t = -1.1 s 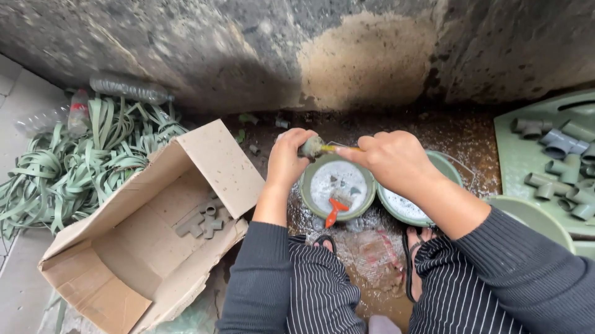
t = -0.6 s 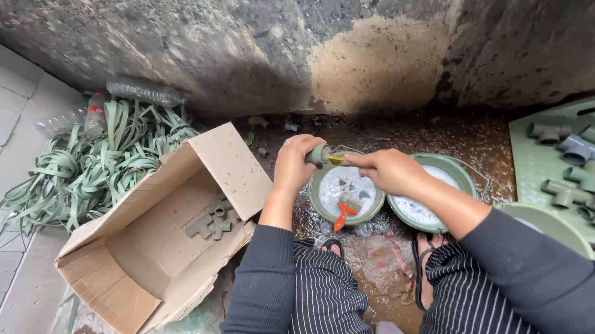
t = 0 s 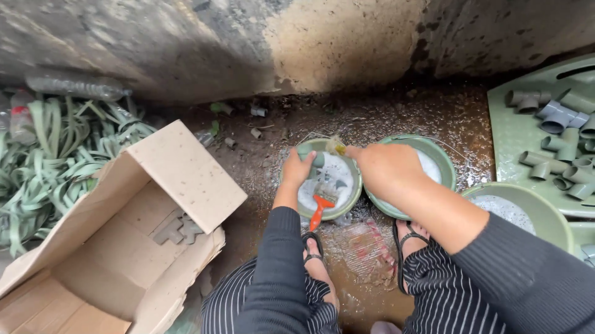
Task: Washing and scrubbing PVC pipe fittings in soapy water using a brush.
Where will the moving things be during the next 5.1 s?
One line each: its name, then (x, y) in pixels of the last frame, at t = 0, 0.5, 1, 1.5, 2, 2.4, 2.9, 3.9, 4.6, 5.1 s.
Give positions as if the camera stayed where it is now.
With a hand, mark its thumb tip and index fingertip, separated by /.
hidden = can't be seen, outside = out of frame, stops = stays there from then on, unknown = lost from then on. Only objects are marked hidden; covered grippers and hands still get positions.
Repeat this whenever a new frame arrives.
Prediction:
green PVC tee fitting: (311, 160) (335, 169) (336, 178) (334, 175) (331, 172) (329, 168) (312, 138) (266, 132) (270, 142) (292, 140)
yellow-handled scrub brush: (342, 149) (350, 158) (350, 151) (344, 148) (348, 152) (347, 153) (366, 130) (320, 123) (309, 133) (339, 93)
left hand: (315, 152)/(299, 150) (337, 156)/(327, 165) (340, 168)/(330, 164) (330, 166)/(324, 159) (344, 174)/(326, 159) (343, 173)/(333, 158) (310, 129)/(310, 135) (247, 134)/(267, 134) (251, 128)/(277, 136) (283, 131)/(298, 140)
right hand: (365, 162)/(349, 158) (375, 164)/(364, 158) (372, 157)/(361, 152) (370, 152)/(358, 144) (373, 156)/(362, 148) (372, 154)/(362, 147) (388, 135)/(380, 130) (347, 140)/(335, 126) (352, 146)/(326, 134) (376, 115)/(357, 97)

